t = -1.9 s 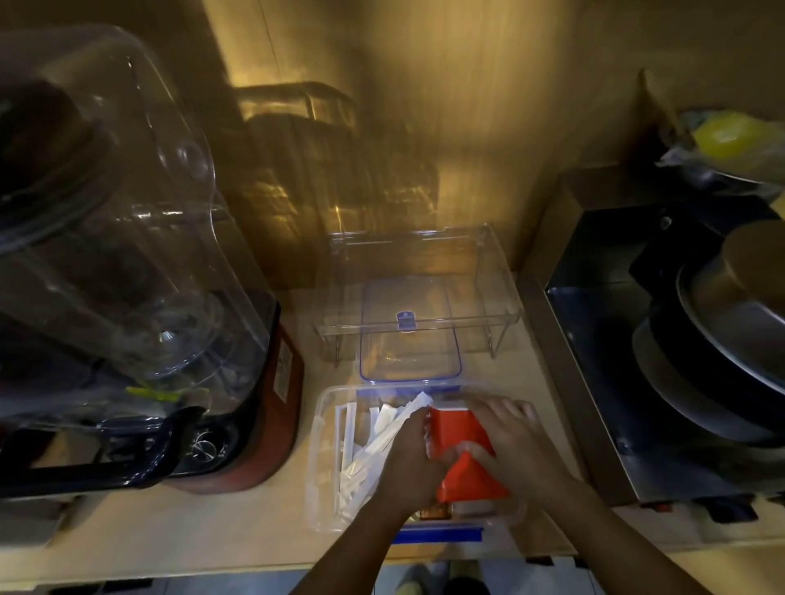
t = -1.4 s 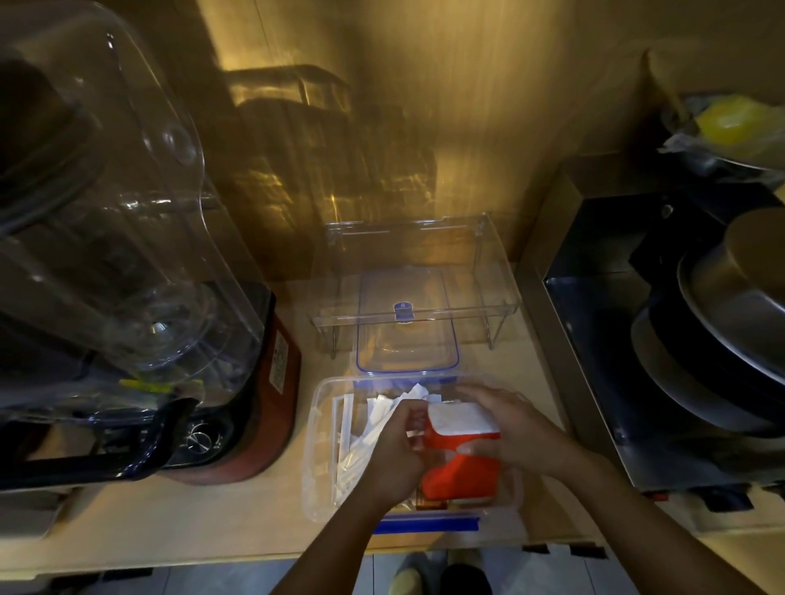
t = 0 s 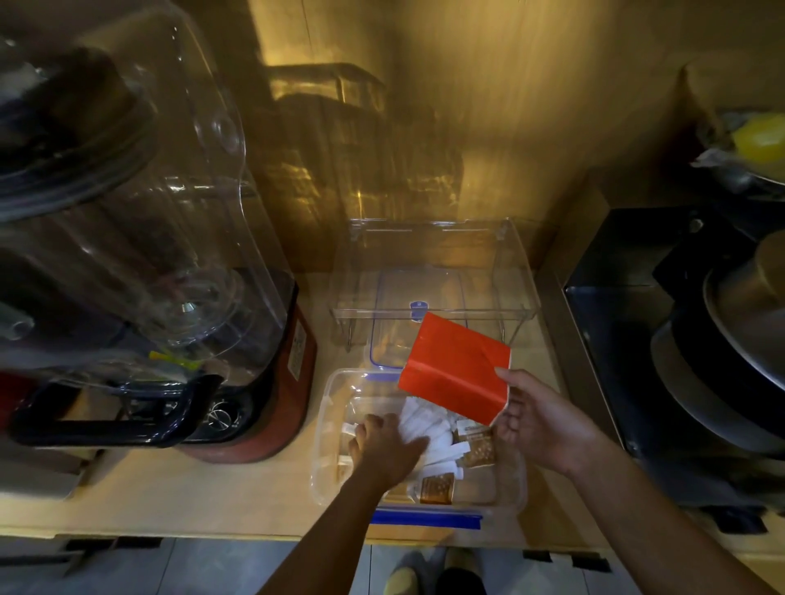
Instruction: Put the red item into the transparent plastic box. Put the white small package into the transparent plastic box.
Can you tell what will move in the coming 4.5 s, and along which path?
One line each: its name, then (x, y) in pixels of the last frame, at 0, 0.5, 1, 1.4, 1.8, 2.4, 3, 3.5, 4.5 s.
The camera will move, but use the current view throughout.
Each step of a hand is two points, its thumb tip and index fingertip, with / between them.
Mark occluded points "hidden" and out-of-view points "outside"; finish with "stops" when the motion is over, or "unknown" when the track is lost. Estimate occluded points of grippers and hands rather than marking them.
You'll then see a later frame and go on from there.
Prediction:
red box: (455, 368) (412, 394) (375, 416) (377, 426) (382, 422) (383, 420) (385, 415) (380, 419) (380, 419)
bunch of white paper-wrapped sticks: (427, 438) (449, 474) (435, 482) (426, 483) (418, 487) (416, 484) (405, 485) (408, 481) (411, 478)
left hand: (426, 435)/(397, 417) (423, 451)/(398, 433) (403, 467)/(420, 457) (389, 456)/(388, 404) (394, 441)/(380, 400) (381, 441)/(382, 394) (391, 438)/(386, 390) (390, 435)/(386, 426) (415, 483)/(410, 466)
right hand: (493, 375)/(477, 381) (443, 395)/(440, 393) (399, 413)/(402, 412) (407, 423)/(396, 429) (425, 462)/(423, 461) (411, 471)/(413, 453) (404, 495)/(395, 470) (422, 481)/(428, 468) (435, 490)/(433, 484)

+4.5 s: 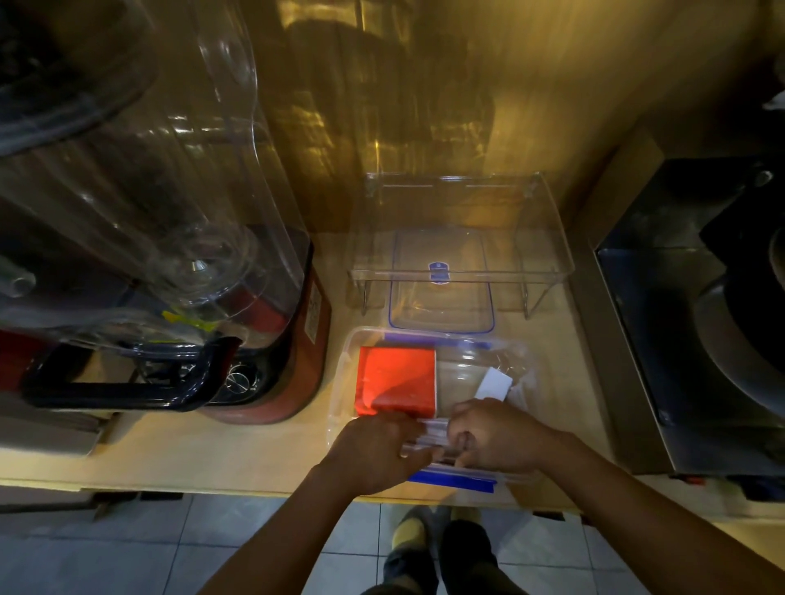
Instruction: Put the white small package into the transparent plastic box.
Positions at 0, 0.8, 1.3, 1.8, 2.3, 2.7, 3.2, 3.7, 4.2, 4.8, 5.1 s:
brown sugar packet: hidden (460, 363) (460, 363) (460, 363) (460, 363) (460, 363) (460, 363) (460, 363) (456, 365) (447, 374) (450, 368)
left hand: (437, 447)/(430, 430) (426, 472)/(432, 432) (437, 474)/(439, 435) (437, 475)/(437, 425) (438, 475)/(435, 419) (437, 476)/(438, 428) (435, 471)/(427, 416) (428, 475)/(421, 424) (444, 466)/(431, 424) (431, 434)/(422, 381) (428, 429)/(422, 386)
right hand: (457, 454)/(454, 448) (485, 433)/(478, 429) (458, 439)/(455, 431) (462, 440)/(464, 445) (466, 443)/(465, 434) (459, 425)/(454, 429) (463, 430)/(461, 434) (465, 444)/(461, 450) (479, 372)/(471, 353) (471, 375)/(460, 361) (462, 380)/(453, 375)

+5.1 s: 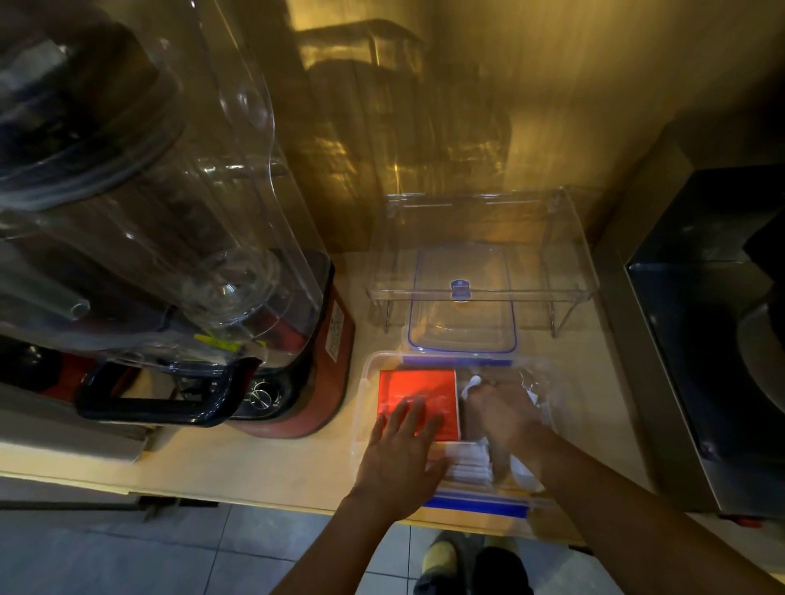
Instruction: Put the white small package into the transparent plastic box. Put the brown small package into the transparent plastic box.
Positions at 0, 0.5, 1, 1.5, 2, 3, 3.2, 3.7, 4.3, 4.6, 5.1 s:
brown sugar packet: (472, 388) (463, 378) (481, 415) (456, 403) (444, 406) (457, 400) (453, 404) (448, 403) hidden hidden hidden
brown sugar packet: hidden hidden hidden hidden hidden (495, 382) (488, 384) (472, 394) (453, 407) (450, 414) (444, 420)
brown sugar packet: hidden hidden hidden hidden hidden (556, 455) (556, 455) (556, 455) (556, 455) (539, 443) (511, 424)
small white package: (515, 412) (515, 412) (515, 412) (515, 414) (492, 394) hidden hidden hidden (499, 398) stops
left hand: (446, 451)/(441, 406) (467, 372)/(476, 380) (484, 384)/(487, 398) (438, 367)/(452, 387) (425, 371)/(437, 392) (437, 365)/(453, 378) (435, 367)/(449, 381) (444, 367)/(456, 378) (439, 388)/(445, 396) (436, 393)/(440, 400) (430, 398)/(434, 405)
right hand: (484, 401)/(476, 395) (465, 382)/(461, 392) (483, 392)/(487, 390) (515, 397)/(512, 390) (518, 401)/(506, 386) (496, 364)/(501, 366) (491, 363)/(491, 370) (481, 404)/(474, 381) (521, 402)/(510, 387) (533, 427)/(525, 402) (520, 395)/(505, 383)

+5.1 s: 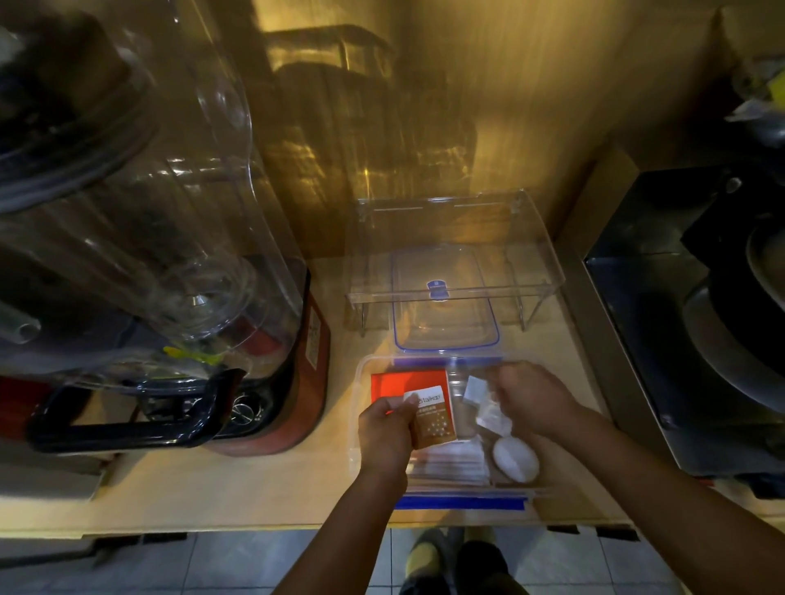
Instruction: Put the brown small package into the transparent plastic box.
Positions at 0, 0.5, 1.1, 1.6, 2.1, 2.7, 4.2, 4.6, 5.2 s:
brown sugar packet: (430, 417) (438, 420) (445, 419) (479, 443) (461, 427) hidden hidden hidden hidden
brown sugar packet: (494, 415) (451, 398) (480, 404) (490, 415) (480, 419) (489, 430) (514, 435) (526, 461) (525, 467)
white egg-shaped item: (515, 459) (515, 459) (515, 459) (515, 459) (515, 459) (515, 459) hidden (477, 416) (475, 416)
left hand: (415, 397)/(421, 403) (426, 389)/(439, 395) (426, 394)/(437, 405) (477, 412)/(488, 419) (449, 406)/(457, 412) (469, 410)/(472, 418) (488, 430)/(494, 418) (508, 438)/(502, 431) (491, 441)/(497, 444)
right hand: (499, 387)/(484, 376) (460, 418)/(456, 417) (472, 404)/(479, 375) (486, 422)/(477, 389) (482, 403)/(493, 411) (480, 408)/(492, 411) (512, 405)/(500, 409) (517, 428)/(510, 423) (512, 434)/(507, 422)

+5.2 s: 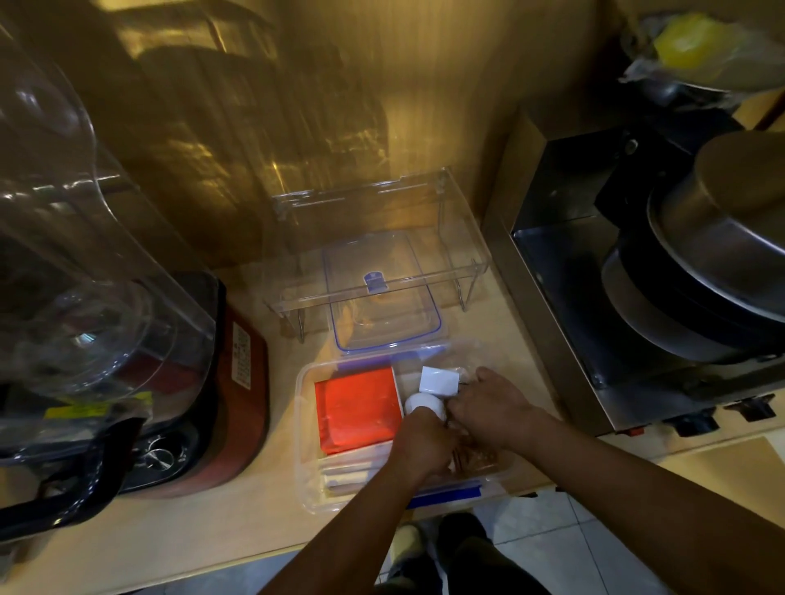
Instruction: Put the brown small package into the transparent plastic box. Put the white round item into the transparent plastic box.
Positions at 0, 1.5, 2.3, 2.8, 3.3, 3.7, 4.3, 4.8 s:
brown sugar packet: (475, 451) (450, 435) stops
white egg-shaped item: (424, 407) (419, 413) (413, 396) (414, 388) (419, 408) (419, 407) (407, 402) (407, 402)
left hand: (442, 430)/(449, 431) (391, 393)/(390, 368) (424, 411)/(421, 382) (407, 390)/(409, 380) (418, 421)/(418, 392) (418, 415)/(418, 391) (357, 338)/(334, 332) (337, 306)/(335, 324)
right hand: (463, 418)/(457, 406) (434, 426)/(418, 393) (411, 415)/(421, 403) (421, 389)/(418, 373) (419, 411)/(429, 394) (421, 387)/(427, 384) (418, 313)/(430, 325) (431, 296)/(432, 292)

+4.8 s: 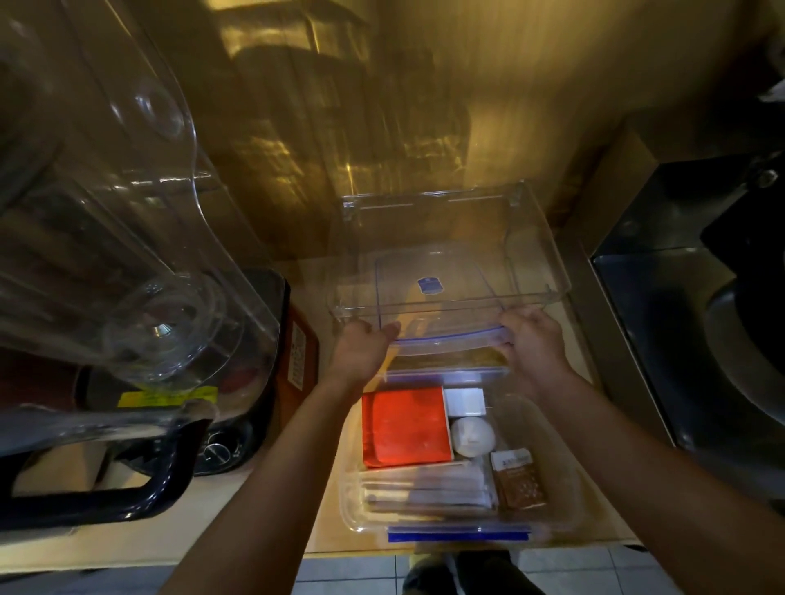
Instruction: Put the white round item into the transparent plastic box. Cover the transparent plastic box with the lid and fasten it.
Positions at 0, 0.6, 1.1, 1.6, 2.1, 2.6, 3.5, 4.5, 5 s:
clear lid with blue rim: (435, 296) (466, 358) (480, 404) (457, 438) (452, 406) (451, 398) (455, 420) stops
transparent plastic box with blue latches: (456, 454) (456, 454) (456, 454) (456, 454) (453, 424) (453, 413) (456, 433) stops
left hand: (396, 317)/(391, 336) (380, 332)/(386, 329) (373, 401)/(352, 422) (364, 460)/(334, 455) (371, 415)/(353, 394) (371, 415)/(339, 383) (421, 419)/(399, 365) (481, 531)/(475, 463) (442, 534)/(461, 462)
right hand: (496, 318)/(496, 313) (567, 349)/(543, 337) (561, 379)/(561, 342) (521, 398)/(555, 357) (506, 386)/(521, 342) (507, 377)/(531, 329) (473, 342)/(496, 360) (460, 358)/(467, 332) (461, 358)/(469, 334)

